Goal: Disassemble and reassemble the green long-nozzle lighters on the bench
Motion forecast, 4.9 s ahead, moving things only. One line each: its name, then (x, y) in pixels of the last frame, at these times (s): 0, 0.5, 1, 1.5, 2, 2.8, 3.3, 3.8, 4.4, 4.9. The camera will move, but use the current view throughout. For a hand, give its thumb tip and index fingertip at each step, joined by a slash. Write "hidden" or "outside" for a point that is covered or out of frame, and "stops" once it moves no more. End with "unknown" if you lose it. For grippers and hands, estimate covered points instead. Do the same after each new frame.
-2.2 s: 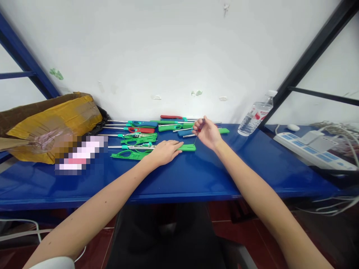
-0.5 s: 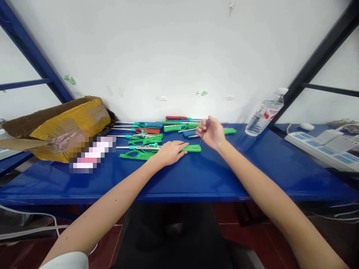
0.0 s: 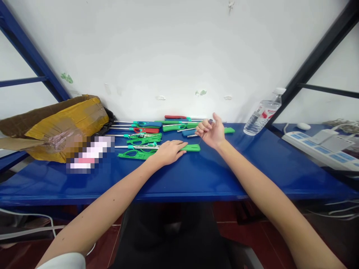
right hand: (212, 109)/(212, 128) (211, 108)/(208, 125) (209, 110)/(206, 123) (208, 110)/(207, 126) (209, 110)/(208, 125) (213, 110)/(213, 127) (210, 110)/(210, 125) (207, 110)/(209, 123) (208, 111)/(210, 124) (206, 112)/(208, 121)

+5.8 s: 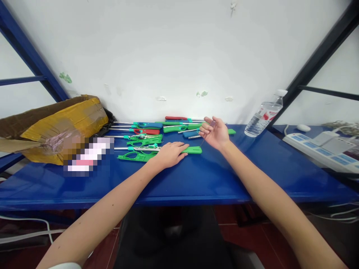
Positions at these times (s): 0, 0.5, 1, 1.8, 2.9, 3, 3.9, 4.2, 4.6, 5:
right hand: (210, 114)/(211, 122) (214, 112)/(218, 127) (208, 112)/(208, 125) (213, 114)/(210, 124) (219, 110)/(214, 124) (220, 110)/(214, 123) (211, 113)/(212, 124) (211, 111)/(208, 122) (209, 115)/(210, 122) (214, 113)/(212, 123)

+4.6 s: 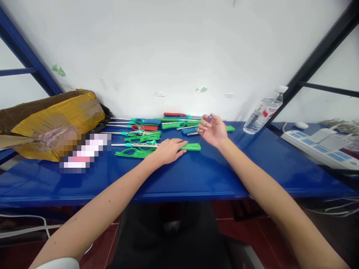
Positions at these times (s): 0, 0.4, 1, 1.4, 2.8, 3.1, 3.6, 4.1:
green long-nozzle lighter: (189, 146) (189, 147) (190, 147) (190, 147) (185, 140) stops
small purple-handled screwdriver: (208, 123) (210, 125) (209, 124) (210, 123) (202, 134) (204, 133) (202, 135) (201, 137)
left hand: (186, 151)/(189, 143) (186, 150)/(189, 143) (186, 150)/(189, 143) (186, 150)/(189, 143) (183, 145)/(186, 136) (183, 144)/(186, 134) (184, 145)/(184, 136) (184, 147)/(183, 140)
right hand: (209, 111)/(209, 118) (214, 109)/(211, 119) (214, 107)/(210, 120) (213, 107)/(209, 121) (194, 139)/(194, 137) (194, 141)/(196, 139) (192, 144)/(190, 136) (192, 146)/(190, 137)

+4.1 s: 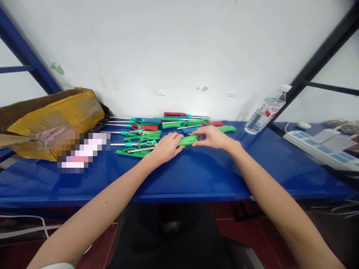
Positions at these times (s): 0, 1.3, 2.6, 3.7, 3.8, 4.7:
left hand: (184, 147)/(183, 140) (180, 150)/(178, 143) (176, 144)/(174, 138) stops
right hand: (193, 146)/(190, 137) (188, 150)/(187, 140) (200, 144)/(198, 131) (201, 139)/(198, 130) (201, 139)/(198, 130) (201, 141)/(199, 132)

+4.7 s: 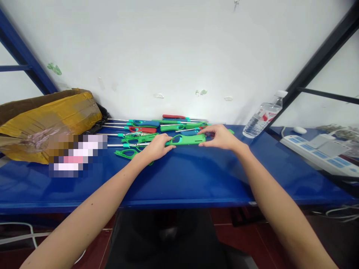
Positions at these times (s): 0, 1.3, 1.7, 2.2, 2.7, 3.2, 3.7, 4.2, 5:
green long-nozzle lighter: (183, 140) (183, 137) (185, 141) (183, 149) (184, 148) (182, 149) (182, 149) (186, 147) (182, 148)
left hand: (175, 147)/(173, 144) (176, 144)/(174, 141) (180, 149)/(176, 144) (178, 152)/(180, 151) (179, 151)/(179, 151) (182, 152)/(178, 150) (181, 153)/(176, 152) (178, 150)/(175, 149) (178, 150)/(178, 146)
right hand: (199, 145)/(198, 136) (200, 142)/(198, 133) (192, 147)/(191, 135) (190, 154)/(187, 145) (190, 155)/(187, 145) (185, 151)/(185, 149) (186, 150)/(185, 149) (190, 148)/(188, 147) (186, 150)/(185, 148)

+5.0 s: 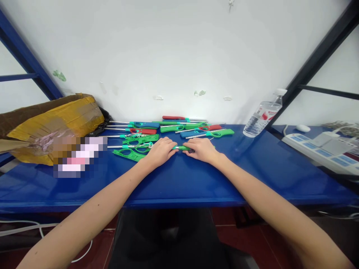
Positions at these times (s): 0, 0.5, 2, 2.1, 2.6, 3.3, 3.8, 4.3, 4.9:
green long-nozzle lighter: (182, 149) (184, 149) (184, 151) (185, 152) (187, 151) (189, 151) (189, 153) stops
green lighter casing half: hidden hidden hidden (195, 146) (195, 143) (201, 139) (205, 138) (205, 133) (208, 129)
left hand: (178, 150)/(178, 147) (180, 152)/(181, 149) (181, 156)/(182, 149) (181, 155)/(181, 149) (180, 150)/(184, 146) (180, 151)/(183, 149) stops
right hand: (185, 151)/(185, 148) (188, 153)/(186, 145) (192, 152)/(188, 144) (193, 152)/(189, 143) (193, 147)/(188, 139) (196, 140)/(192, 132) (201, 133)/(198, 131) (204, 127)/(199, 123) (208, 122)/(202, 119)

